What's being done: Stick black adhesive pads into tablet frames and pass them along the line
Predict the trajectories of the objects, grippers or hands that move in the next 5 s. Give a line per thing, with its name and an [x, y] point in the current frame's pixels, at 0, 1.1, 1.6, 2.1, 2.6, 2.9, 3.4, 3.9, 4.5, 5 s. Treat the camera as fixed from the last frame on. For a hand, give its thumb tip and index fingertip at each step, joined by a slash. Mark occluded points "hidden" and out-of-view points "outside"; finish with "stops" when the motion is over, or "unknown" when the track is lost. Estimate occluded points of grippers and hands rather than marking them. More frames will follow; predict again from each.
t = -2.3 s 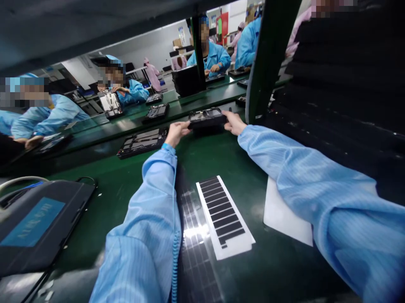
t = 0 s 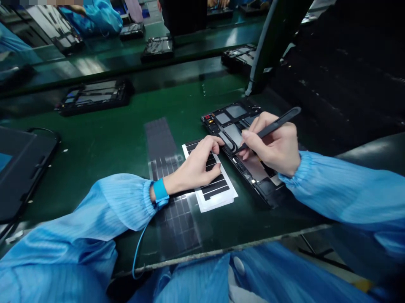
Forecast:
black tablet frame: [250, 150] [250, 150] [250, 150] [250, 150] [250, 150] [250, 150] [250, 150] [250, 150] [250, 150] [269, 153]
black tweezers: [267, 130] [176, 131] [164, 134] [162, 131] [229, 124] [228, 120] [229, 120] [231, 116] [232, 118] hidden
left hand: [219, 164]/[219, 158] [162, 144]/[162, 138] [160, 156]/[161, 144] [159, 156]/[159, 144] [216, 160]/[212, 155] [222, 174]/[218, 169] [223, 174]/[222, 174] [219, 173]/[222, 175] [229, 194]/[240, 185] [229, 135]/[216, 154]
right hand: [239, 138]/[253, 144] [167, 138]/[170, 139] [154, 141]/[156, 141] [149, 133]/[155, 135] [219, 131]/[226, 135] [218, 125]/[222, 130] [219, 123]/[222, 128] [221, 119]/[226, 123] [220, 117]/[225, 123] unknown

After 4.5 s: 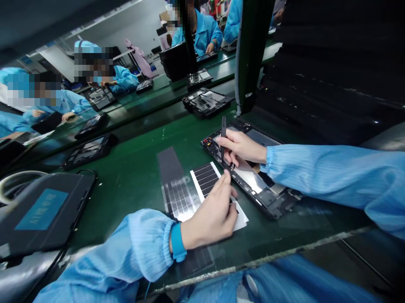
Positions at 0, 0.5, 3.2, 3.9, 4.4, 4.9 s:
black tablet frame: [252, 168] [261, 164] [116, 149] stops
black tablet frame: [206, 102] [206, 102] [185, 112] [245, 166] stops
black tweezers: [223, 140] hidden [213, 98] [218, 141] [225, 203] [227, 206]
left hand: [234, 209]/[242, 198] [225, 153]/[218, 172] [181, 119]/[175, 125] [204, 189]/[205, 170] [213, 212]/[213, 195] [213, 210]/[213, 192]

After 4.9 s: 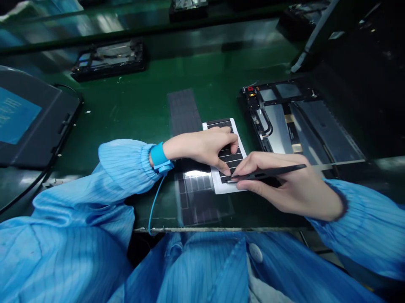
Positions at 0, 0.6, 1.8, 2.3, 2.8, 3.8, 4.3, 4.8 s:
black tweezers: [266, 173] [339, 89] [305, 46] [191, 105] [198, 75] [284, 94] [287, 90] [290, 89]
left hand: [229, 173]/[232, 155] [254, 138]/[253, 128] [220, 112]/[224, 116] [182, 130]/[184, 116] unknown
right hand: [237, 182]/[240, 182] [292, 97]/[314, 110] [248, 85]/[256, 86] [177, 114]/[180, 116] [179, 76]/[189, 87] [265, 97]/[273, 105] [267, 95]/[276, 102] [272, 92]/[278, 95]

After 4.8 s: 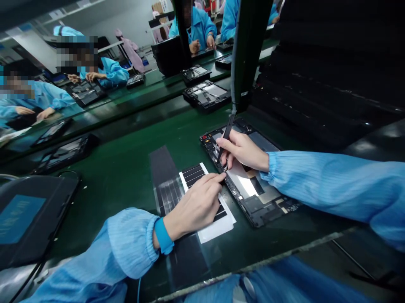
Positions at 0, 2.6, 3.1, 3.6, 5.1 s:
black tablet frame: [206, 95] [191, 105] [233, 142] [239, 170] [239, 170]
black tweezers: [226, 137] hidden [293, 121] [319, 153] [239, 142]
left hand: [217, 194]/[224, 193] [183, 115]/[183, 122] [208, 198]/[210, 177] [219, 210]/[222, 184] [211, 177]/[213, 174]
right hand: [216, 141]/[221, 142] [207, 98]/[210, 102] [265, 132]/[280, 143] [271, 162]/[269, 187] [221, 151]/[233, 155]

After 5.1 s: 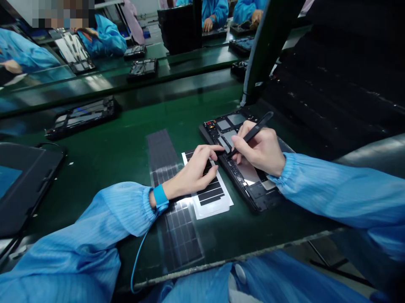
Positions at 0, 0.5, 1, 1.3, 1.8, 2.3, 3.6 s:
black tweezers: [251, 133] [249, 139] [209, 112] [167, 138] [170, 138] [231, 123] [226, 122]
left hand: [214, 167]/[217, 163] [209, 167]/[217, 168] [190, 153]/[196, 153] [165, 155]/[165, 152] [167, 157]/[166, 152] [196, 152]/[196, 148] [214, 175]/[219, 176]
right hand: [229, 140]/[241, 146] [226, 147]/[238, 154] [189, 124]/[200, 124] [157, 145]/[165, 147] [160, 143]/[166, 145] [219, 125]/[227, 132] [218, 128]/[222, 131]

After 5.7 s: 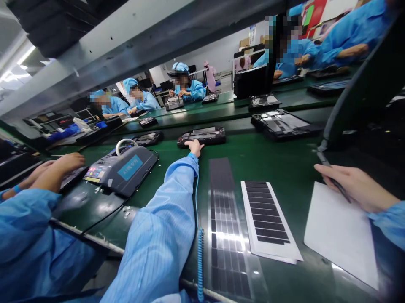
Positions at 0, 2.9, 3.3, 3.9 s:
black tablet frame: [201, 136] [190, 140] stops
black tablet frame: [282, 124] hidden [343, 218] [343, 218]
black tweezers: [332, 174] hidden outside [318, 223]
left hand: [202, 133]/[202, 134] [261, 211]/[274, 205] [276, 211]/[273, 206] [279, 235]/[279, 223]

